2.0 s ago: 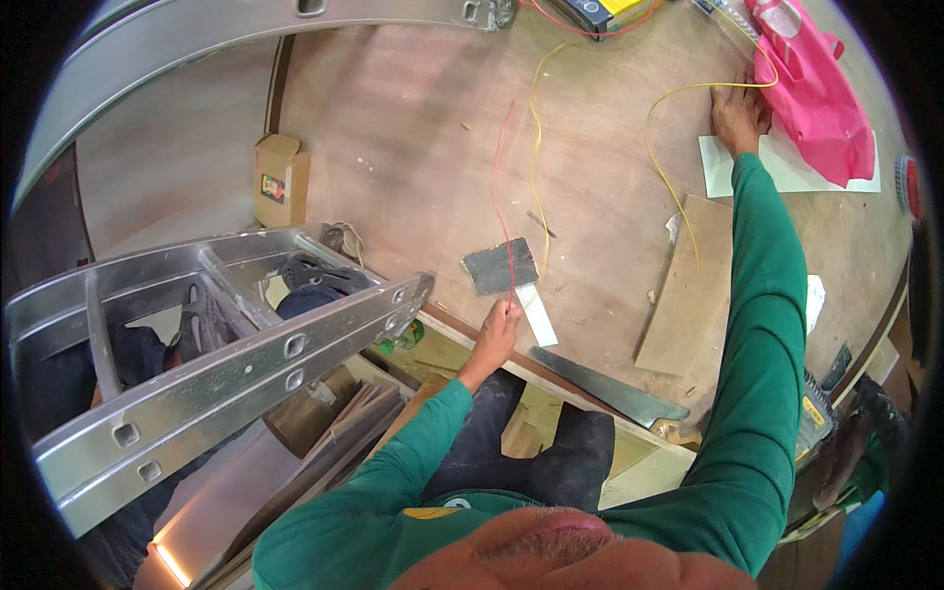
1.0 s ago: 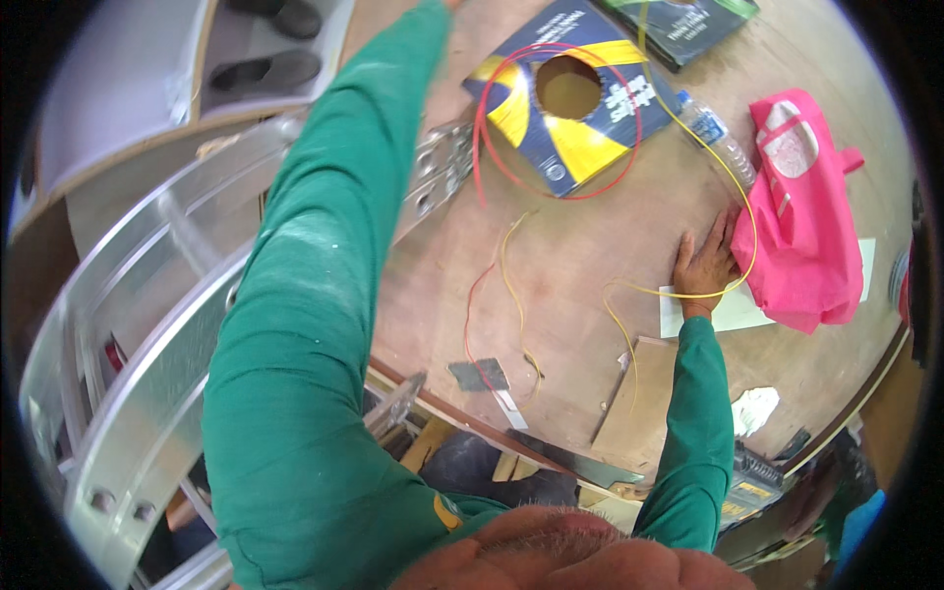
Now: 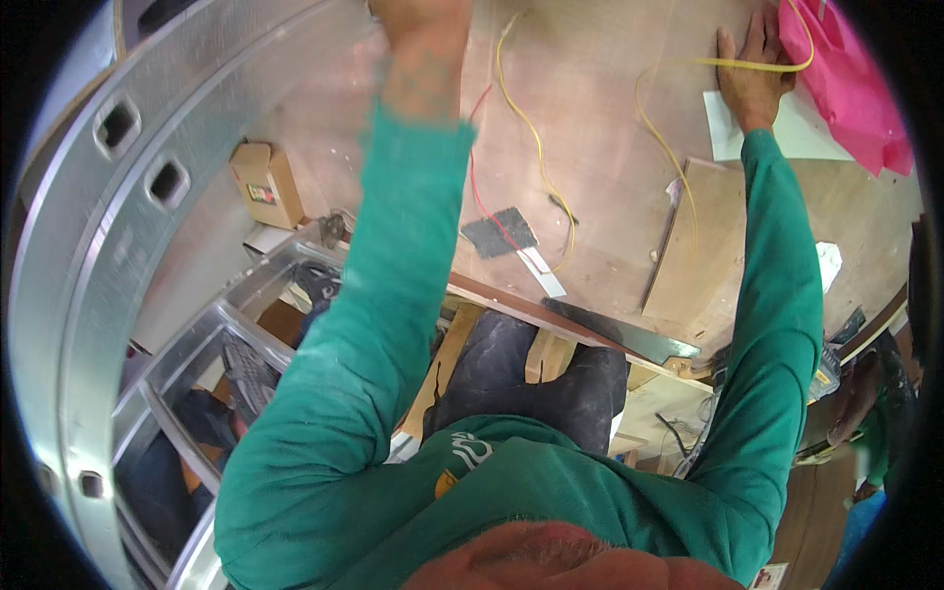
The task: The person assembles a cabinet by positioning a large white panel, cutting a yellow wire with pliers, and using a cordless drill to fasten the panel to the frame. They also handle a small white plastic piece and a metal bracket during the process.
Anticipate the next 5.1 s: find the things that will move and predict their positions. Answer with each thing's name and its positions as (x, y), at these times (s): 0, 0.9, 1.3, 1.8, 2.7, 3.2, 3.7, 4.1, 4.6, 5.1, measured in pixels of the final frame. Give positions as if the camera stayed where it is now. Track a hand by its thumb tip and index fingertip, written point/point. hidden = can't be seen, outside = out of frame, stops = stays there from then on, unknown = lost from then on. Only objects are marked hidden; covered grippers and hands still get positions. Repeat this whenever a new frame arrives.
yellow wire: (527, 125) (458, 262) (521, 360) (574, 393) (637, 464) (627, 473) (609, 415) (526, 358) (506, 364) (502, 366)
right hand: (727, 30)/(759, 13) (542, 180)/(552, 165) (548, 473)/(544, 449) (549, 529)/(549, 515) (590, 542)/(589, 535) (629, 530)/(627, 526) (658, 490)/(659, 486) (597, 406)/(601, 399) (564, 272)/(570, 261) (547, 268)/(548, 258)

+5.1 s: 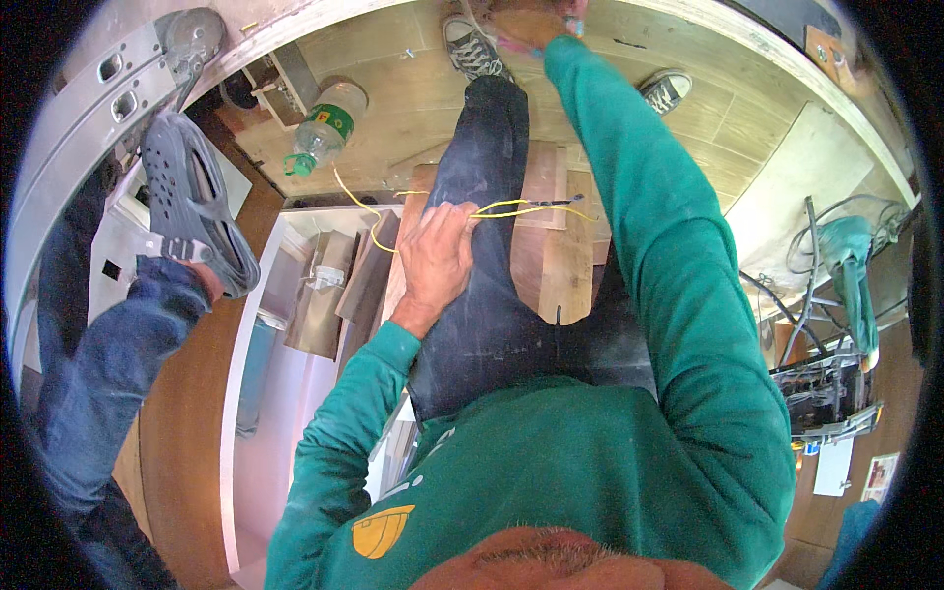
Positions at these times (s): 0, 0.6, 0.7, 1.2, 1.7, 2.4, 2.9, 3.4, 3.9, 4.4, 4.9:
yellow wire: (475, 214) (474, 220) (474, 218) (471, 210) (473, 202) (676, 234) (788, 490) (776, 475) (764, 474) (740, 472) (732, 460)
orange-handled pliers: hidden hidden hidden hidden hidden (724, 308) (718, 398) (696, 450) (718, 465) (703, 450) (686, 447)
pink plastic tool bag: (531, 29) (553, 23) (558, 35) (555, 58) (541, 35) (707, 221) hidden hidden hidden hidden hidden
left hand: (474, 222)/(471, 212) (469, 223)/(468, 215) (472, 220)/(470, 212) (469, 212)/(465, 208) (467, 203)/(465, 199) (667, 261)/(632, 232) (777, 492)/(776, 481) (766, 477)/(764, 471) (758, 478)/(756, 474) (734, 475)/(734, 472) (726, 460)/(725, 458)
right hand: (492, 23)/(491, 16) outside outside (578, 28)/(579, 4) (521, 17)/(529, 13) (702, 318)/(713, 297) (715, 401)/(715, 390) (706, 450)/(703, 445) (728, 465)/(725, 460) (710, 448)/(710, 445) (693, 447)/(692, 444)

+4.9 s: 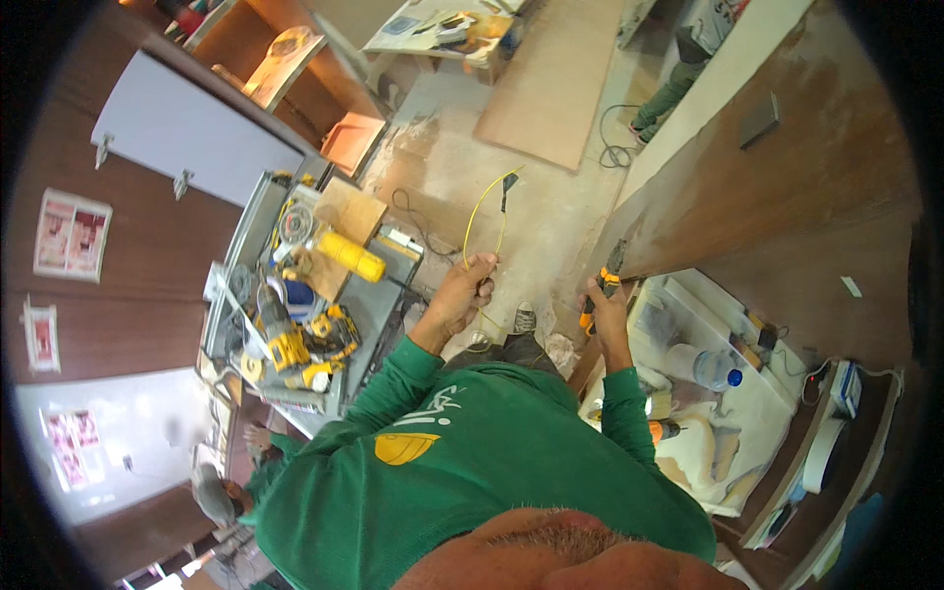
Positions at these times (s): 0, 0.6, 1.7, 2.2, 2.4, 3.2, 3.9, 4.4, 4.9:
yellow wire: (472, 254) (461, 189) (564, 54) (563, 18) (569, 18) (601, 28) (612, 24) (624, 26) (640, 40)
orange-handled pliers: (606, 282) (578, 160) (623, 84) (615, 48) (613, 53) (620, 60) (627, 59) (634, 56) (644, 71)
left hand: (491, 259)/(498, 263) (484, 185)/(495, 190) (572, 53)/(574, 64) (569, 23)/(571, 32) (577, 25)/(578, 33) (602, 17)/(607, 39) (616, 21)/(616, 39) (628, 28)/(625, 44) (638, 31)/(643, 47)
right hand: (591, 278)/(592, 281) (564, 160)/(566, 169) (609, 80)/(608, 89) (600, 41)/(603, 51) (599, 51)/(610, 58) (610, 57)/(616, 67) (617, 57)/(622, 64) (626, 55)/(631, 63) (636, 69)/(636, 74)

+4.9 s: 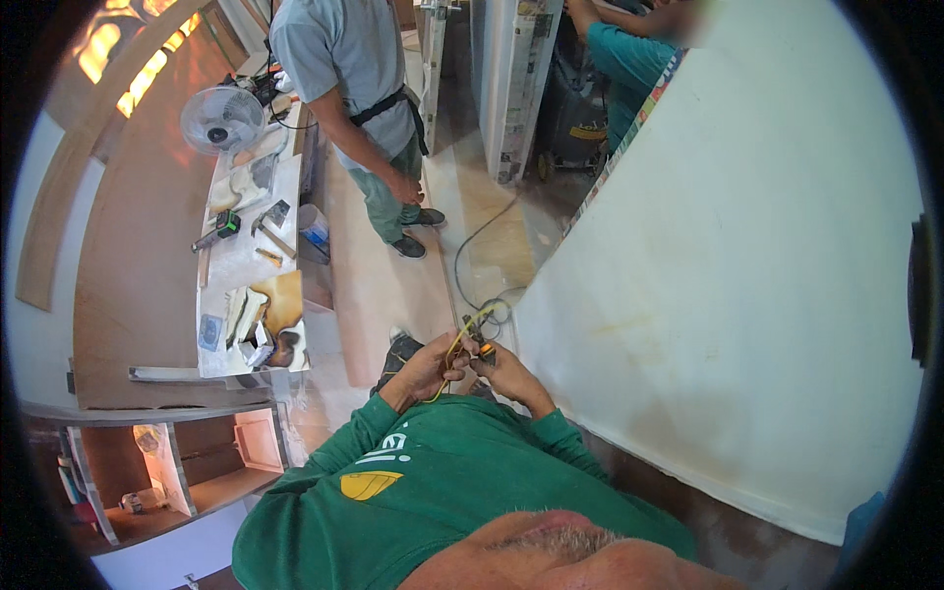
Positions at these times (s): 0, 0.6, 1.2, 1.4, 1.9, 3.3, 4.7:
yellow wire: (457, 341) (454, 237) (473, 188) (468, 202) (477, 189) (506, 189) (450, 153)
orange-handled pliers: (482, 347) (497, 304) (521, 213) (535, 181) (563, 176) (567, 179) (575, 173)
left hand: (447, 325)/(466, 349) (452, 238)/(465, 250) (461, 190)/(467, 198) (455, 205)/(463, 214) (461, 195)/(464, 207) (493, 195)/(496, 210) (447, 153)/(450, 159)
right hand: (472, 364)/(474, 354) (483, 317)/(488, 316) (503, 208)/(507, 211) (517, 180)/(522, 176) (533, 166)/(545, 169) (540, 172)/(551, 175) (557, 169)/(568, 179)

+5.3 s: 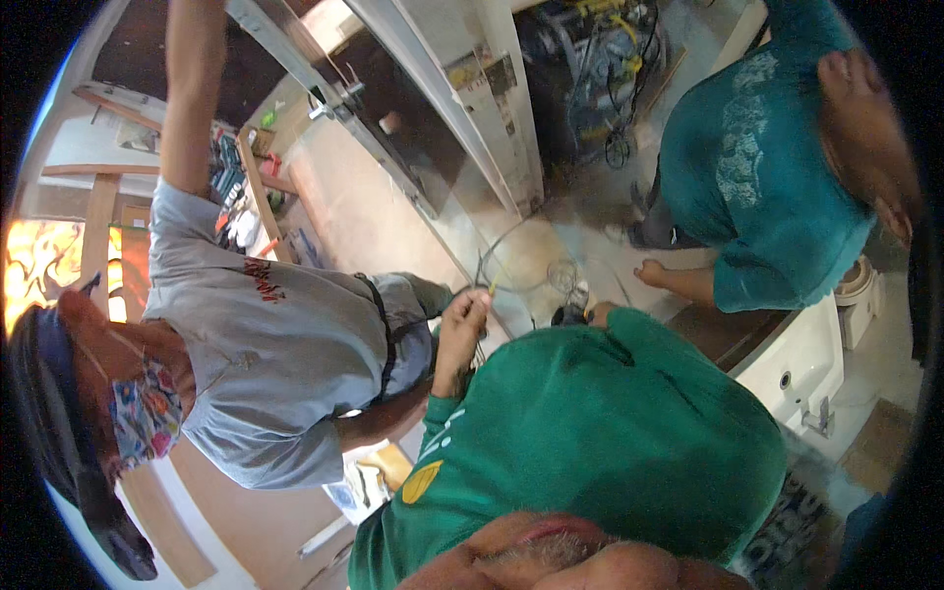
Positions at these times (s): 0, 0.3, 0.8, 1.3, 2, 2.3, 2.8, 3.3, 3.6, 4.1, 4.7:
yellow wire: (487, 289) (501, 251) (509, 219) (498, 207) (536, 191) (527, 196) (532, 202) (532, 196) (564, 155) (560, 81) (598, 67)
orange-handled pliers: (584, 313) (589, 285) (584, 255) (546, 226) (553, 205) (543, 209) (559, 217) (622, 206) (636, 211) (682, 185) (670, 118)
left hand: (487, 297)/(492, 299) (498, 256)/(503, 261) (506, 226)/(508, 228) (495, 213)/(499, 213) (533, 194)/(533, 196) (520, 201)/(520, 203) (529, 207)/(532, 208) (530, 199)/(534, 204) (560, 159)/(558, 163) (563, 83)/(558, 90) (602, 67)/(598, 73)
right hand: (590, 325)/(599, 319) (601, 304)/(607, 299) (574, 269)/(581, 266) (538, 241)/(540, 229) (545, 220)/(551, 203) (537, 223)/(547, 205) (555, 233)/(564, 218) (620, 197)/(601, 197) (642, 192)/(638, 192) (674, 187)/(671, 192) (667, 121)/(662, 121)

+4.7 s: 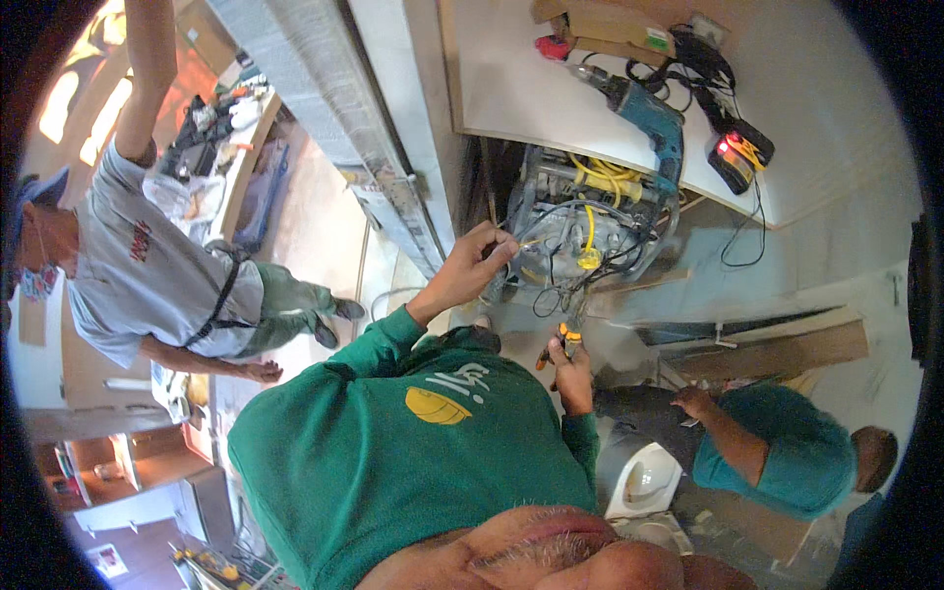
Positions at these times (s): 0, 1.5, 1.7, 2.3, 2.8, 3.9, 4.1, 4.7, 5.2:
yellow wire: (513, 246) (572, 287) (533, 292) (510, 279) (543, 274) (560, 270) (568, 264) (550, 276) (548, 276)
orange-handled pliers: (565, 338) (584, 338) (557, 345) (548, 320) (615, 303) (708, 267) (596, 306) (562, 299) (560, 294)
left hand: (513, 249)/(511, 251) (569, 293)/(562, 297) (530, 295)/(526, 299) (507, 284)/(505, 288) (541, 282)/(535, 285) (558, 277)/(553, 275) (563, 270)/(558, 270) (549, 280)/(542, 280) (548, 280)/(543, 281)
right hand: (554, 339)/(558, 333) (575, 349)/(574, 330) (550, 351)/(551, 334) (542, 334)/(542, 317) (612, 305)/(608, 294) (707, 267)/(701, 261) (588, 319)/(588, 309) (551, 316)/(554, 297) (548, 311)/(549, 294)

